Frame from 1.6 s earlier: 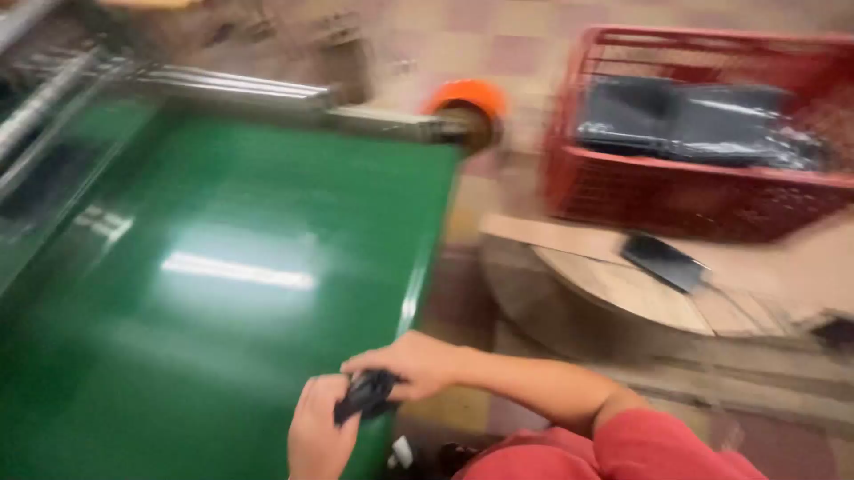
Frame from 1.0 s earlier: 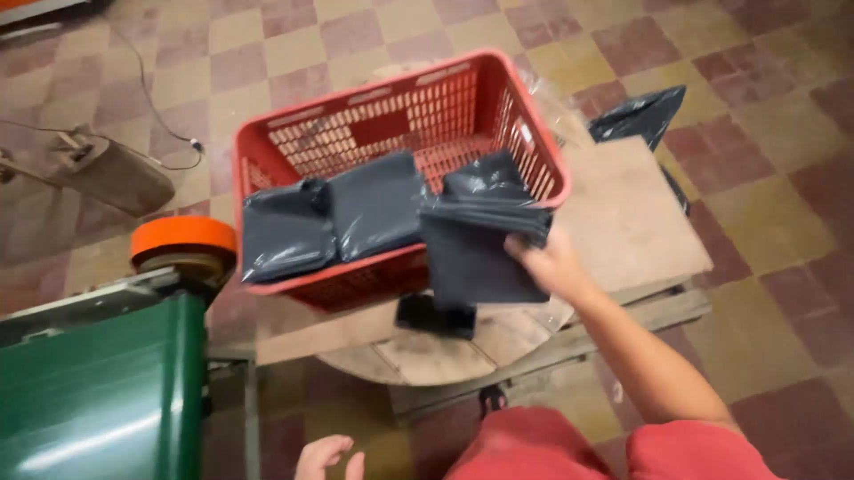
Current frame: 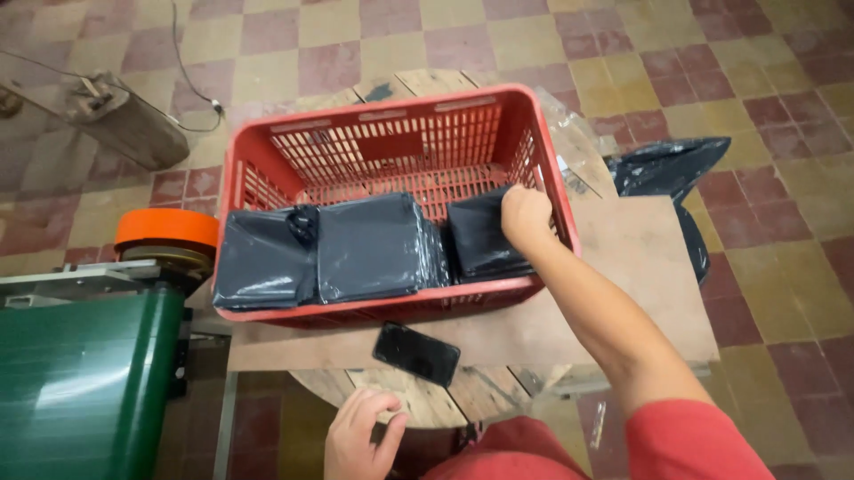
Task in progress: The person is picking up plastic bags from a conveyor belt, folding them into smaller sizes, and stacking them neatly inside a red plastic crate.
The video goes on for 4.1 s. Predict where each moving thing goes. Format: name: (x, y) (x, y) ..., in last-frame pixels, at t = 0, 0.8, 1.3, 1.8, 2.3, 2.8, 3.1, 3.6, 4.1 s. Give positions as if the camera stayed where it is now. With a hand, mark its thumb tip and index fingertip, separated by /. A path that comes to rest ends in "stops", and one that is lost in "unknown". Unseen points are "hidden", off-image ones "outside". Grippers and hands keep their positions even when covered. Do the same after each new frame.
left hand: (401, 406)/(397, 407) outside outside outside outside outside outside outside outside
right hand: (517, 205)/(517, 198) (469, 213)/(471, 178) outside outside outside outside outside outside outside

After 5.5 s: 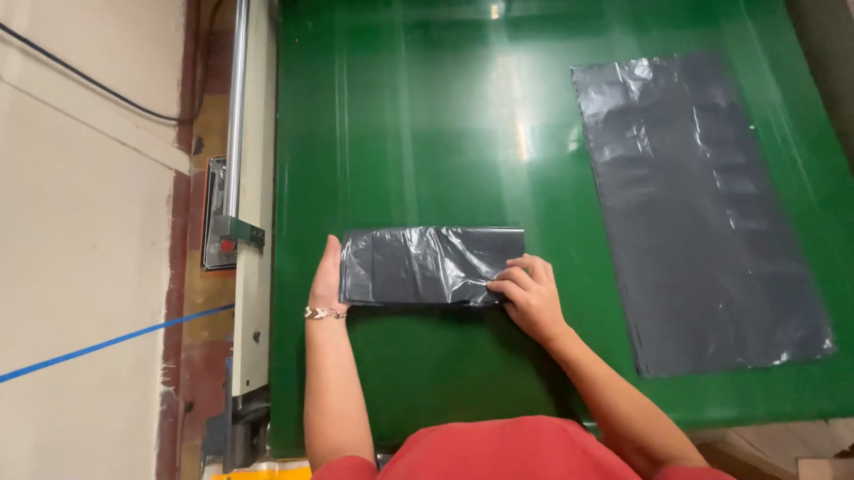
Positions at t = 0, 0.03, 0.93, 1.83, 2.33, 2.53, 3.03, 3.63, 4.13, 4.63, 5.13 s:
black plastic bag: (431, 267) (432, 268) (434, 271) (465, 288) (474, 299) stops
black plastic bag: (694, 213) (694, 213) (694, 213) (694, 213) (686, 203) (683, 211) (711, 220) (661, 276) (632, 264) (644, 257) (656, 293)
left hand: (337, 238)/(367, 234) (339, 240)/(359, 235) (384, 315)/(377, 300) (434, 274)/(420, 281) (701, 406)/(701, 352) (718, 412)/(699, 347) (655, 354)/(658, 346) (631, 247)/(612, 235) (587, 198)/(573, 184) (651, 244)/(647, 235) (573, 253)/(597, 260)
right hand: (502, 292)/(491, 286) (501, 293)/(491, 288) (451, 289)/(456, 245) (525, 319)/(516, 312) (768, 323)/(817, 331) (782, 321)/(795, 320) outside/(851, 307) (767, 261)/(780, 264) (722, 201)/(734, 186) (714, 192)/(720, 181) (762, 330)/(762, 327)

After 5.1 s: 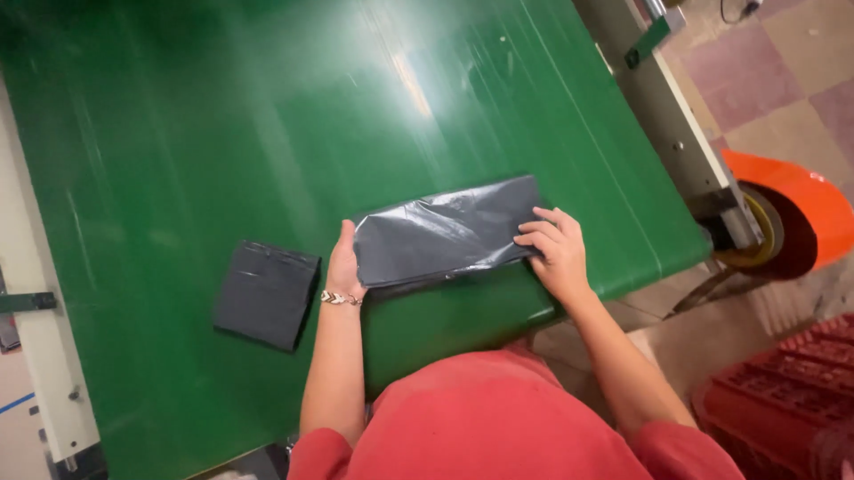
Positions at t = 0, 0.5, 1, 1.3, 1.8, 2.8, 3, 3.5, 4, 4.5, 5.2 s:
black plastic bag: (267, 295) (267, 295) (267, 295) (267, 295) (267, 295) (263, 288) (266, 295) outside outside outside outside
black plastic bag: (447, 233) (452, 236) (477, 255) (487, 230) (497, 238) (263, 291) (262, 305) outside outside outside outside
left hand: (347, 222)/(376, 221) (410, 296)/(398, 278) (473, 269)/(466, 278) (455, 199)/(447, 214) (469, 231)/(462, 222) (273, 264)/(246, 255) (270, 268)/(250, 263) (405, 469)/(402, 466) outside outside outside
right hand: (527, 243)/(518, 242) (528, 249)/(518, 237) (463, 310)/(449, 303) (512, 258)/(503, 254) (512, 251)/(518, 246) (305, 280)/(317, 263) (301, 288)/(315, 260) outside/(437, 456) outside outside outside

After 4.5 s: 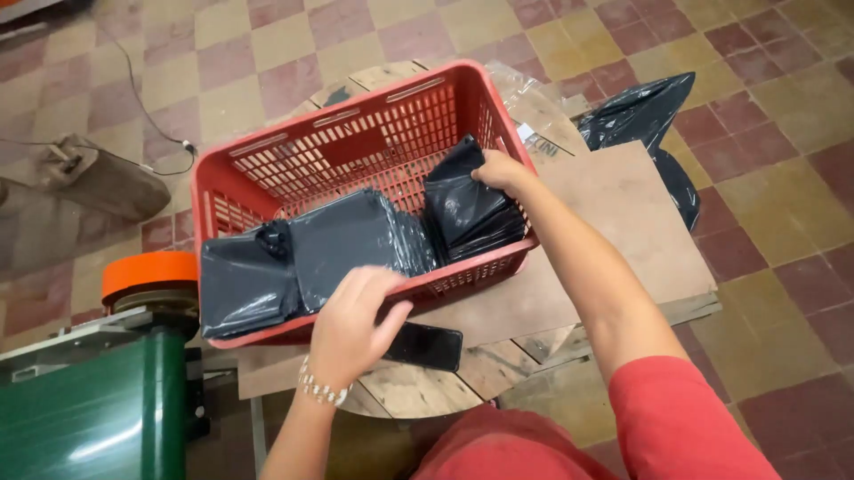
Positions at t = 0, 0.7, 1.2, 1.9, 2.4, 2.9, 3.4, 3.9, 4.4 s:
black plastic bag: (470, 203) (471, 224) (487, 206) (491, 201) (395, 285) hidden hidden hidden hidden
black plastic bag: (470, 197) (477, 218) (496, 197) (496, 194) (393, 284) hidden hidden hidden hidden
left hand: (406, 300)/(403, 284) (473, 211)/(467, 170) (483, 217)/(473, 178) (477, 199)/(474, 171) (399, 375)/(410, 355) outside outside outside outside
right hand: (471, 176)/(473, 168) (479, 176)/(482, 174) (477, 249)/(477, 243) (461, 283)/(468, 276) (440, 335)/(431, 328) unknown

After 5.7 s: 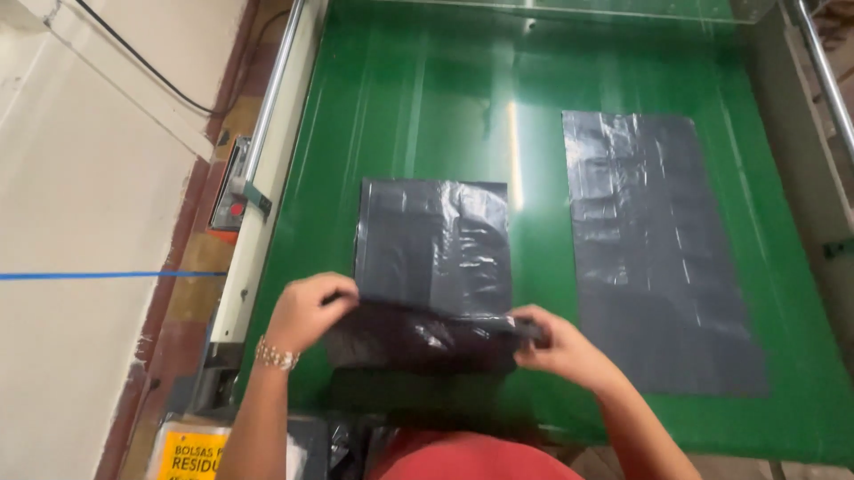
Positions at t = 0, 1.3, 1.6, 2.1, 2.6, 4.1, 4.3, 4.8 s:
black plastic bag: (431, 273) (444, 251) (441, 254) (442, 257) (431, 296) (456, 321) (463, 322) (453, 316)
black plastic bag: (654, 251) (654, 251) (654, 251) (654, 251) (654, 251) (654, 251) (654, 251) (632, 250)
left hand: (351, 301)/(357, 295) (368, 286)/(360, 283) (436, 292)/(422, 258) (400, 242)/(419, 238) (354, 257)/(365, 255) (416, 292)/(420, 308) (434, 301)/(417, 306) (576, 378)/(580, 345)
right hand: (517, 355)/(507, 322) (512, 302)/(523, 276) (509, 231)/(525, 204) (487, 217)/(493, 200) (492, 342)/(484, 335) (454, 363)/(451, 368) (476, 346)/(475, 333) (725, 368)/(773, 377)

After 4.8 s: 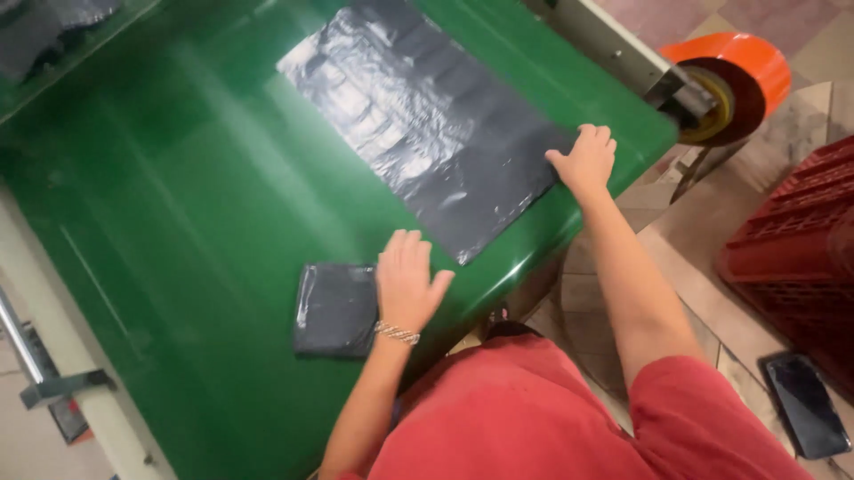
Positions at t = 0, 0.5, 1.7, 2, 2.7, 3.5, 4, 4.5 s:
black plastic bag: (427, 127) (421, 118) (441, 176) (442, 173) (442, 189) (476, 189) (487, 178) (490, 181)
left hand: (444, 271)/(423, 245) (499, 235)/(475, 212) (350, 149)/(340, 154) (391, 141)/(374, 135) (352, 191)/(378, 181) (480, 195)/(475, 209) (461, 156)/(445, 169) (453, 200)/(436, 200)
right hand: (548, 158)/(579, 135) (549, 124)/(555, 100) (450, 79)/(450, 58) (440, 91)/(443, 68) (520, 156)/(511, 154) (485, 227)/(478, 225) (514, 181)/(507, 178) (489, 198)/(498, 167)

